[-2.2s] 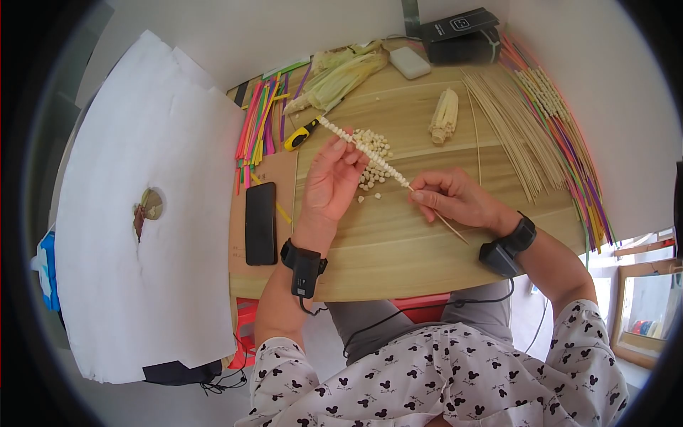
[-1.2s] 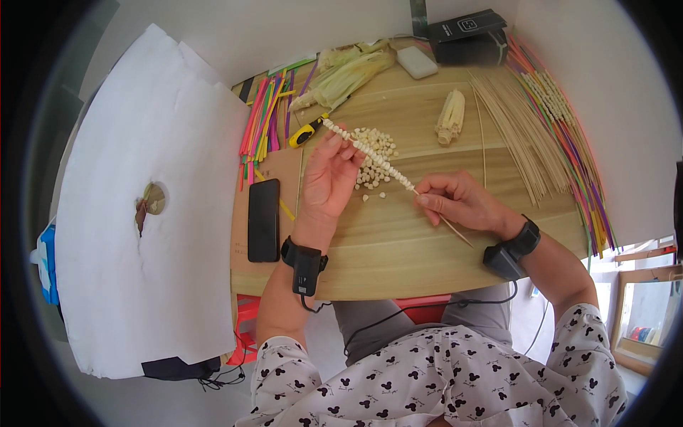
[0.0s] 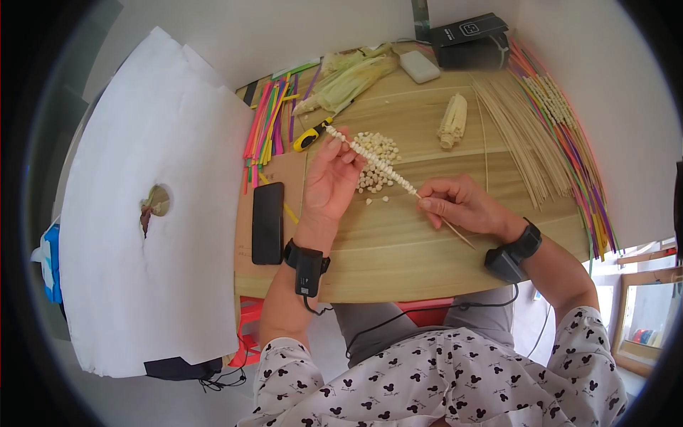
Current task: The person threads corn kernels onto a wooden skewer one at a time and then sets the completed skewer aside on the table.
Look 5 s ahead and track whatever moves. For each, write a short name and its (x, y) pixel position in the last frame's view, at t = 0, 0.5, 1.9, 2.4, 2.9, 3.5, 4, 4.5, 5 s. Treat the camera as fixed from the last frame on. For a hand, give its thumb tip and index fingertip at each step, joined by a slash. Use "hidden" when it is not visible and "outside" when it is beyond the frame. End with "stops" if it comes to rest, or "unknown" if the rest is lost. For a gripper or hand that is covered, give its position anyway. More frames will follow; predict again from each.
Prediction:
wooden skewer with corn kernels: (401, 181) (402, 181) (401, 183) (404, 182) (403, 183) (404, 182) (406, 182) (427, 166) (433, 163)
left hand: (333, 142)/(341, 128) (333, 142)/(342, 131) (325, 142)/(335, 129) (334, 143)/(348, 129) (319, 137)/(330, 123) (329, 140)/(337, 127) (333, 139)/(342, 127) (366, 164)/(364, 164) (373, 175)/(371, 172)

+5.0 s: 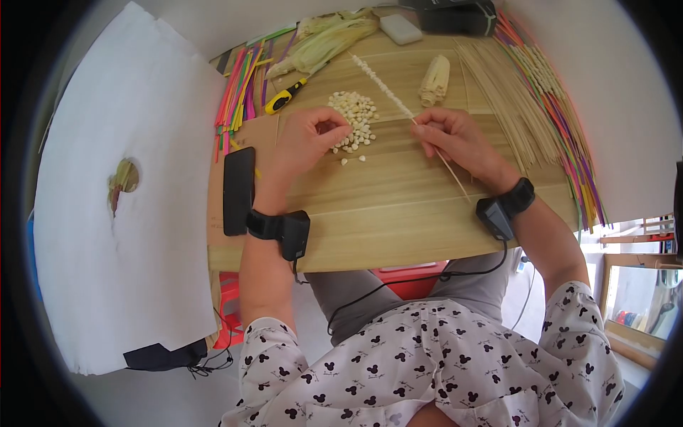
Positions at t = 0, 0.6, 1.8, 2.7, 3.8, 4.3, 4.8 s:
wooden skewer with corn kernels: (413, 120) (414, 124) (401, 134) (392, 139) stops
left hand: (348, 134)/(346, 130) (374, 143)/(374, 136) (298, 95)/(304, 88) (288, 93)/(294, 86) (298, 96)/(302, 81) stops
right hand: (416, 131)/(414, 135) (415, 133)/(415, 139) (411, 145)/(411, 152) (408, 155)/(406, 158) stops

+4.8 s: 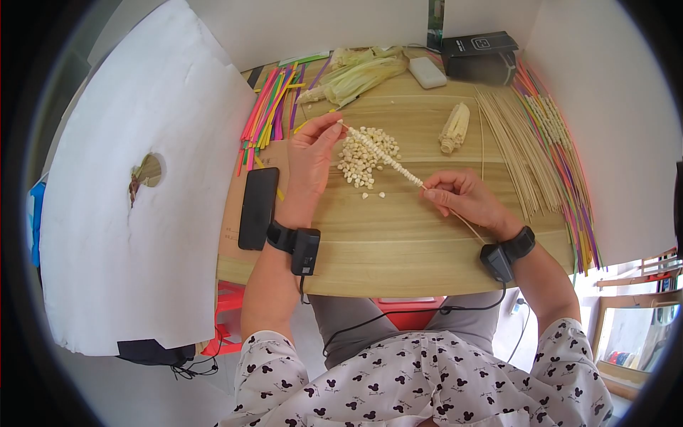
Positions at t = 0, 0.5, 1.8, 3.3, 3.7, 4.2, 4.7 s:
left hand: (337, 127)/(339, 115) (339, 128)/(340, 117) (335, 124)/(337, 114) (330, 126)/(336, 122) (336, 127)/(341, 125) (338, 129)/(343, 127) (345, 128)/(353, 124)

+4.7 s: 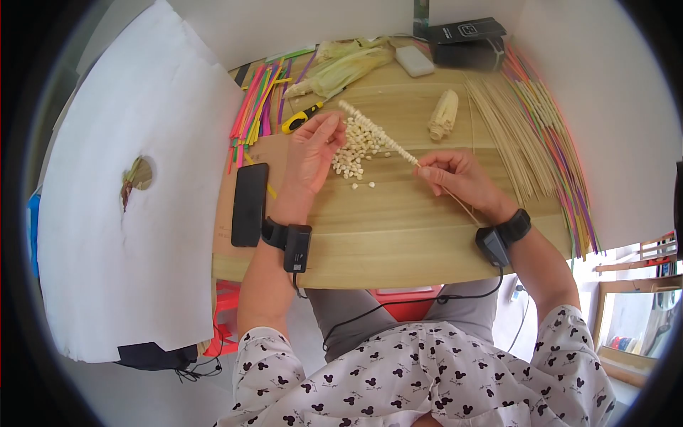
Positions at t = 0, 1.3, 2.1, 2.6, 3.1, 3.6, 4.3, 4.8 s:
left hand: (330, 120)/(338, 115) (374, 162)/(372, 157) (324, 120)/(325, 112) (320, 119)/(322, 106) (326, 121)/(329, 109) stops

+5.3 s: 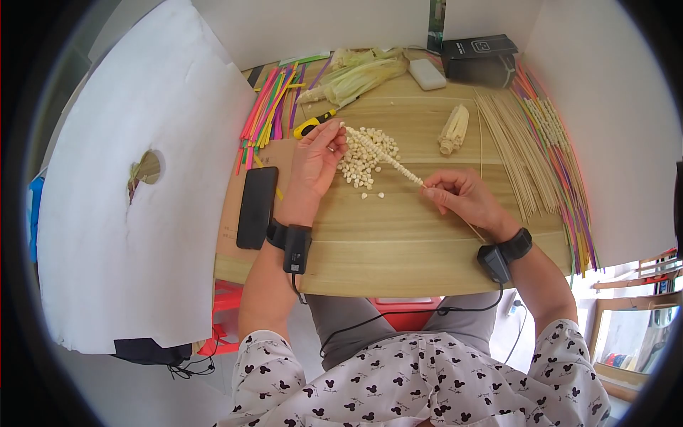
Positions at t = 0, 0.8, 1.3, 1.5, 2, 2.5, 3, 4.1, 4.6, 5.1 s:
wooden skewer with corn kernels: (417, 180) (418, 181) (418, 181) (418, 181) (418, 178) (438, 164) (435, 169) (417, 180) stops
left hand: (333, 125)/(336, 123) (335, 126)/(339, 127) (338, 130)/(344, 126) (339, 130)/(345, 126) (337, 128)/(343, 123) (358, 136)/(360, 135) (393, 163)/(401, 155) (336, 126)/(337, 115) stops
right hand: (427, 193)/(424, 195) (428, 193)/(425, 197) (428, 193)/(426, 196) (428, 193)/(425, 197) (429, 190)/(425, 195) (439, 171)/(435, 174) (436, 175)/(432, 179) (426, 193)/(424, 196) unknown

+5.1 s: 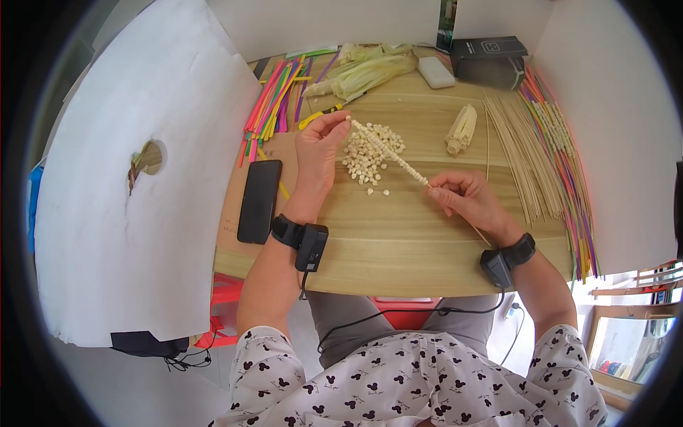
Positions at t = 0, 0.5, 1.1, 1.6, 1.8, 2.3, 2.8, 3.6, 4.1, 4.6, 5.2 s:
left hand: (347, 124)/(347, 112) (349, 124)/(347, 113) (348, 125)/(347, 114) (344, 119)/(346, 108) (337, 117)/(344, 115) (336, 116)/(346, 112) (331, 117)/(342, 109) (326, 116)/(334, 109) (334, 118)/(336, 106) (341, 121)/(342, 109) (344, 122)/(341, 111)

